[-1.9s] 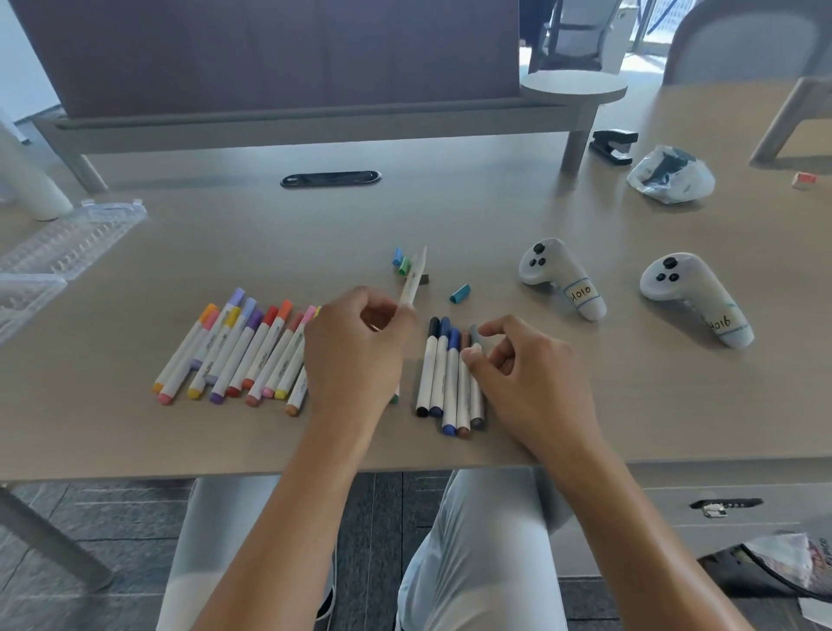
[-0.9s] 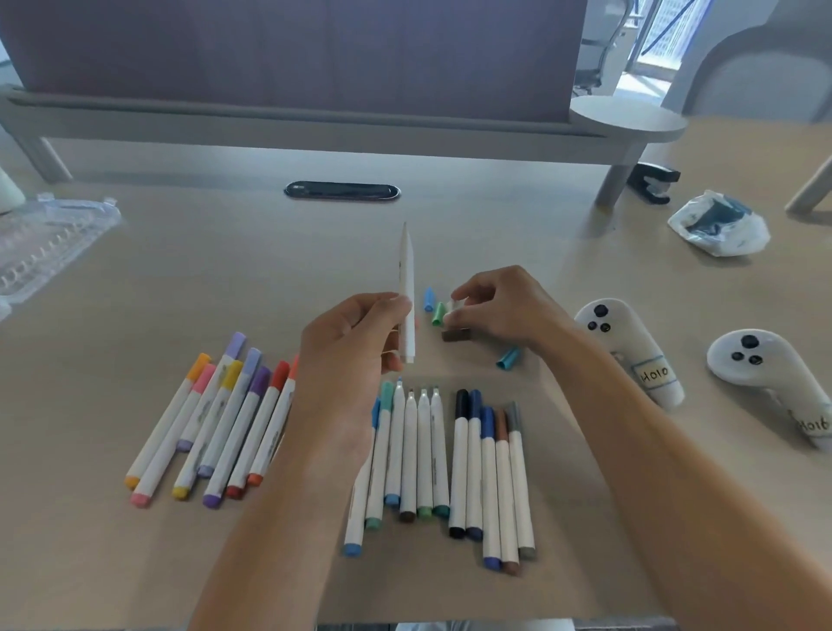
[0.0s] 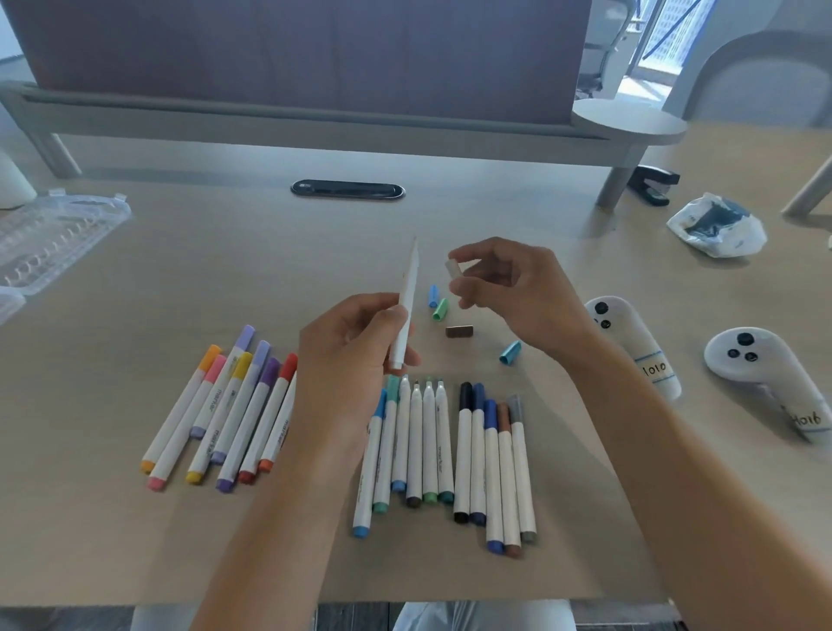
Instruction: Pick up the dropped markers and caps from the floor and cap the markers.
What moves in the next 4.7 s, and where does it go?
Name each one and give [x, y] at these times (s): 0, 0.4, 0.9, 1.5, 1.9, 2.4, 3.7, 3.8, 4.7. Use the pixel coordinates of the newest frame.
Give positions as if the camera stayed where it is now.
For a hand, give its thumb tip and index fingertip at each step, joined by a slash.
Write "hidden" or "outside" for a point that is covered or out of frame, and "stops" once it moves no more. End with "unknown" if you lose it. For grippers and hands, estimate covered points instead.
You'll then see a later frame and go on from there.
white marker: [406, 304] [441, 362] [466, 417] [534, 458] [557, 481] [546, 480] [517, 480] stops
white marker cap: [454, 269] [498, 300] [506, 337] [543, 355] [545, 405] [536, 410] [498, 407] stops
teal marker: [445, 442] [445, 442] [445, 442] [445, 442] [445, 442] [445, 416] [446, 353] [447, 355] [475, 393]
teal marker cap: [511, 351] [511, 351] [511, 351] [511, 351] [511, 351] [511, 351] [514, 350] [515, 343] [507, 330]
left hand: [395, 309]/[409, 302] [415, 374]/[434, 357] [437, 434]/[459, 411] [498, 437]/[514, 433] [418, 435]/[423, 421] [462, 417]/[442, 414] [440, 352]/[451, 355] [442, 356]/[455, 358] [469, 419]/[483, 398]
right hand: [456, 284]/[455, 260] [523, 308]/[499, 290] [515, 348]/[511, 328] [550, 373]/[539, 355] [551, 404]/[547, 398] [559, 397]/[551, 401] [501, 351]/[517, 342] [501, 345]/[513, 337] [504, 359]/[510, 318]

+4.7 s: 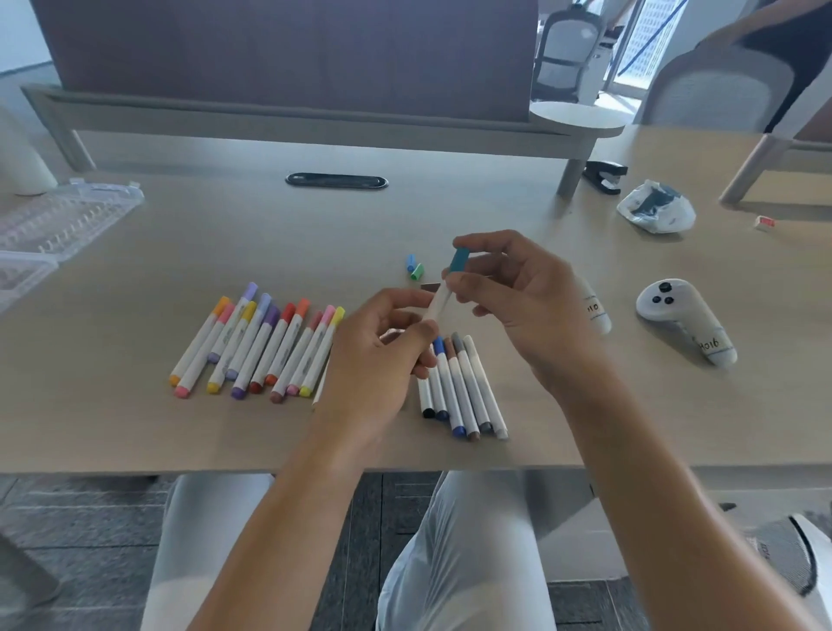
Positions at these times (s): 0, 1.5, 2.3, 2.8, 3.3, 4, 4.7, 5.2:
teal marker: [435, 308] [499, 389] [468, 392] stops
teal marker cap: [459, 260] [485, 346] [464, 345] stops
green marker: hidden [411, 345] [427, 303] [375, 284] [379, 259] [405, 281] [399, 315] [439, 330]
green marker cap: [417, 272] [417, 272] [417, 272] [417, 272] [418, 270] [429, 221] [418, 264] [449, 271]
left hand: [430, 323]/[439, 304] [417, 347]/[401, 355] [424, 297]/[432, 304] [373, 280]/[384, 282] [374, 252]/[382, 255] [392, 301]/[401, 289] [397, 318]/[412, 307] [434, 324]/[443, 314]
right hand: [455, 277]/[459, 247] [497, 334]/[493, 327] [474, 343]/[483, 331] [450, 291]/[456, 285] [408, 274]/[424, 257] [427, 236]/[426, 214] [424, 285]/[422, 248] [445, 287]/[449, 259]

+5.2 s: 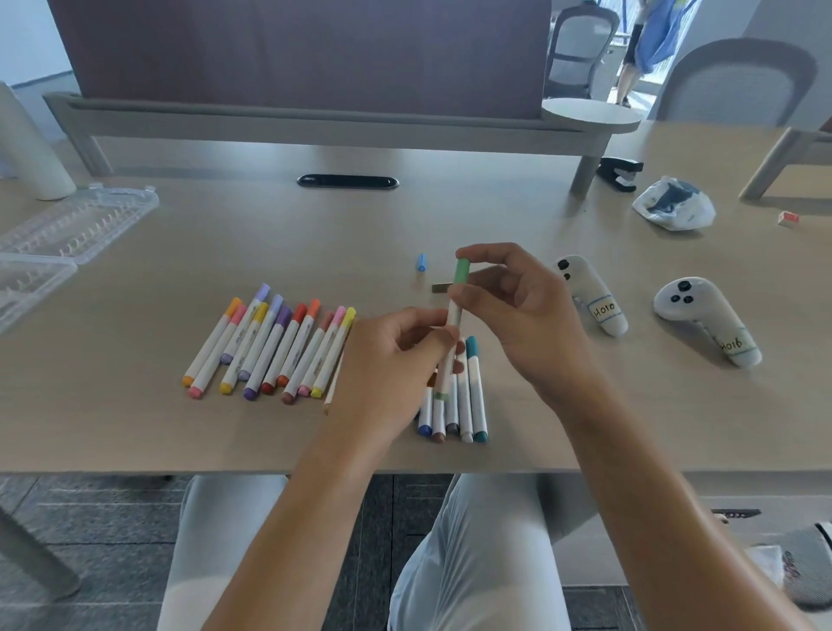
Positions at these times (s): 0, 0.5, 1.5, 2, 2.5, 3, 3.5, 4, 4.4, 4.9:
green marker: [451, 330] [490, 384] [494, 393] stops
green marker cap: [462, 271] [491, 336] hidden hidden [485, 343] stops
light blue marker: hidden hidden [386, 347] [395, 342] [383, 260] [378, 250] [382, 264] [397, 311] [374, 335] [400, 327]
light blue marker cap: [421, 263] [421, 263] [421, 263] [421, 263] [421, 263] [421, 261] [423, 238] [433, 267] [403, 273] [422, 281]
left hand: [446, 324]/[455, 314] [418, 330]/[426, 326] [391, 338]/[380, 338] [393, 333]/[377, 345] [383, 258]/[388, 268] [372, 243]/[380, 251] [371, 272]/[379, 265] [381, 321]/[391, 310] [363, 330]/[380, 325] [394, 346]/[399, 325]
right hand: [457, 287]/[461, 258] [476, 338]/[483, 318] [452, 306]/[449, 300] [469, 294]/[465, 292] [433, 266]/[440, 251] [414, 267]/[424, 252] [431, 249]/[415, 223] [458, 258]/[421, 255] [417, 260]/[388, 263] [426, 289]/[423, 265]

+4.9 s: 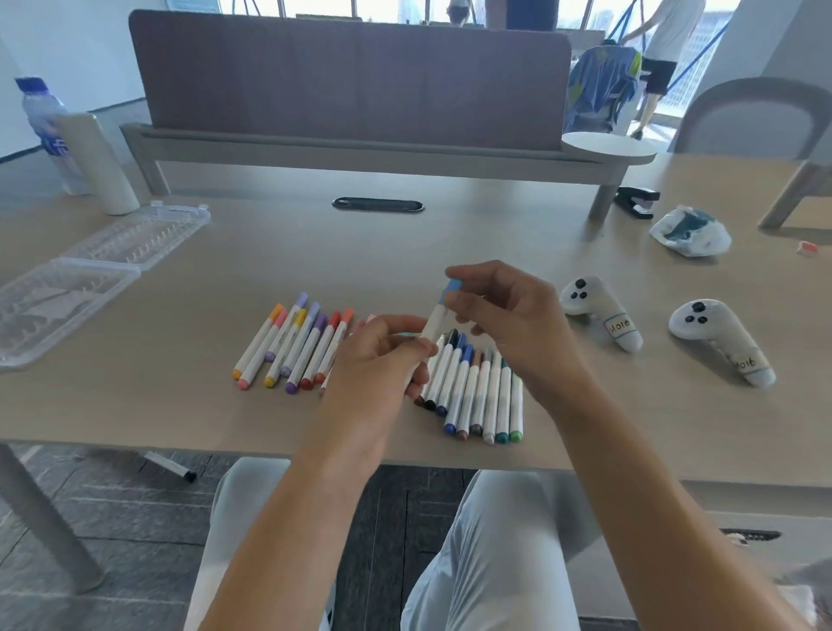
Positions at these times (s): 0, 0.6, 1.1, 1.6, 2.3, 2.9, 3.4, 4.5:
light blue marker: [429, 332] [533, 370] [527, 399] [514, 394] stops
light blue marker cap: [451, 290] [540, 319] [526, 350] [500, 352] stops
dark brown marker: [432, 370] [432, 370] [432, 370] [436, 349] [424, 302] [424, 293] [456, 321] [412, 353]
dark brown marker cap: [466, 302] [466, 302] [466, 302] [466, 302] [466, 302] [464, 289] [507, 277] [435, 305]
left hand: [424, 347]/[429, 328] [458, 344]/[468, 334] [428, 351]/[421, 336] [435, 343]/[429, 344] [422, 301]/[426, 292] [420, 291]/[424, 285] [451, 334]/[458, 313] [406, 352]/[427, 334]
right hand: [455, 298]/[452, 276] [539, 319]/[530, 308] [517, 344]/[525, 339] [532, 355]/[534, 355] [491, 326]/[495, 324] [466, 289]/[463, 288] [520, 261]/[509, 256] [446, 292]/[439, 281]

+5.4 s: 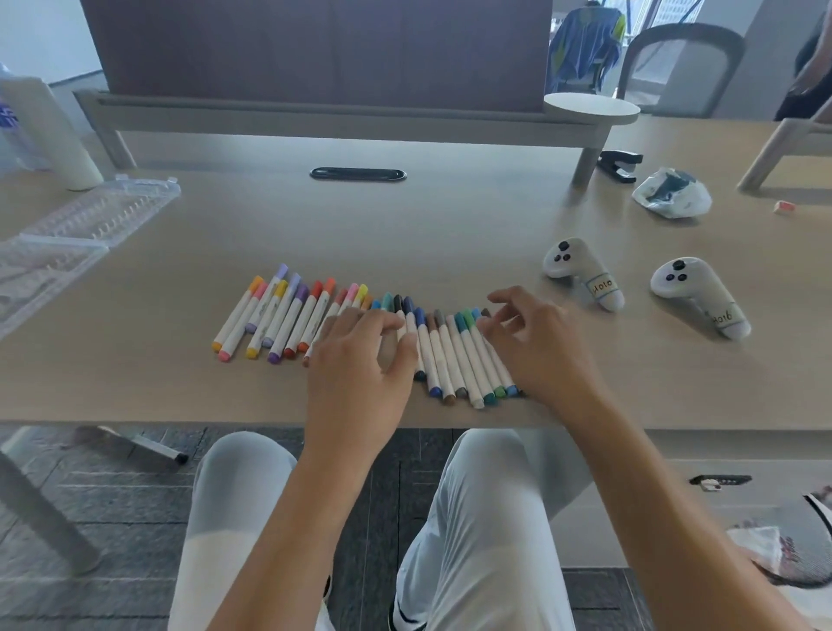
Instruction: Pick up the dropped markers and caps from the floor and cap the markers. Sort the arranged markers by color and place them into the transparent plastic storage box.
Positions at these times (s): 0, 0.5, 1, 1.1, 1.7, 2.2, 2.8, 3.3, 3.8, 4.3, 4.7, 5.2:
dark brown marker: [506, 351] [484, 343] stops
transparent plastic storage box: [65, 243] [65, 243] [65, 243] [65, 243] [109, 251] [85, 275] [261, 232] [449, 312] [424, 407] [404, 408] [390, 405] [369, 387]
left hand: [407, 331]/[399, 322] [397, 368]/[377, 326] [331, 365]/[309, 327] [266, 366]/[244, 330] [16, 330]/outside outside outside [229, 480]/[274, 453] [189, 621]/[220, 607] [168, 580]/[196, 566] [175, 533]/[201, 515] [180, 475]/[188, 480]
right hand: [483, 317]/[487, 300] [442, 365]/[470, 332] [392, 353]/[416, 316] [332, 345]/[358, 303] [62, 324]/[89, 286] [20, 300]/[52, 261] [167, 274]/[212, 229] [406, 459]/[448, 394] outside/[563, 576] [487, 580]/[503, 512] [464, 540]/[471, 485] [426, 483]/[435, 433]

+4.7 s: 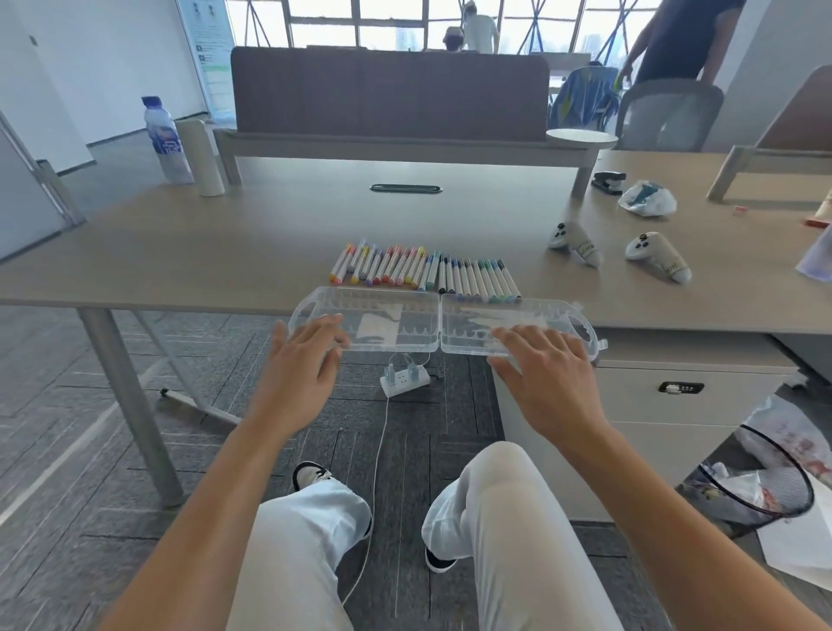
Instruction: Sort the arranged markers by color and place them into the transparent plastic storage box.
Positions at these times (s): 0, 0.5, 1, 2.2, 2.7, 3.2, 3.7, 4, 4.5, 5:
dark brown marker: [511, 280] [511, 280] [511, 280] [511, 280] [511, 280] [511, 280] [492, 219] [499, 221] [498, 200] [423, 202]
dark brown marker cap: [502, 264] [502, 264] [502, 264] [502, 264] [502, 264] [502, 264] [488, 204] [494, 205] [493, 185] [417, 183]
black marker: [442, 275] [442, 275] [442, 275] [442, 275] [442, 275] [442, 275] [445, 219] [450, 213] [446, 197] [390, 195]
transparent plastic storage box: [441, 324] [424, 306] [424, 285] [429, 268] stops
row of assorted colored markers: [421, 271] [421, 264] [420, 250] [425, 238] stops
left hand: [332, 352]/[345, 345] [329, 328]/[334, 331] [370, 286]/[359, 282] [408, 264]/[394, 271] [462, 213]/[443, 217] [440, 218]/[433, 218] [447, 228]/[440, 230] [446, 229]/[438, 228] [443, 213]/[433, 221] [395, 217]/[390, 220]
right hand: [497, 357]/[500, 334] [473, 337]/[477, 316] [455, 308]/[470, 293] [458, 273]/[470, 265] [496, 234]/[501, 230] [493, 230]/[499, 225] [493, 228]/[496, 221] [505, 234]/[508, 227] [502, 221]/[504, 221] [430, 224]/[433, 215]

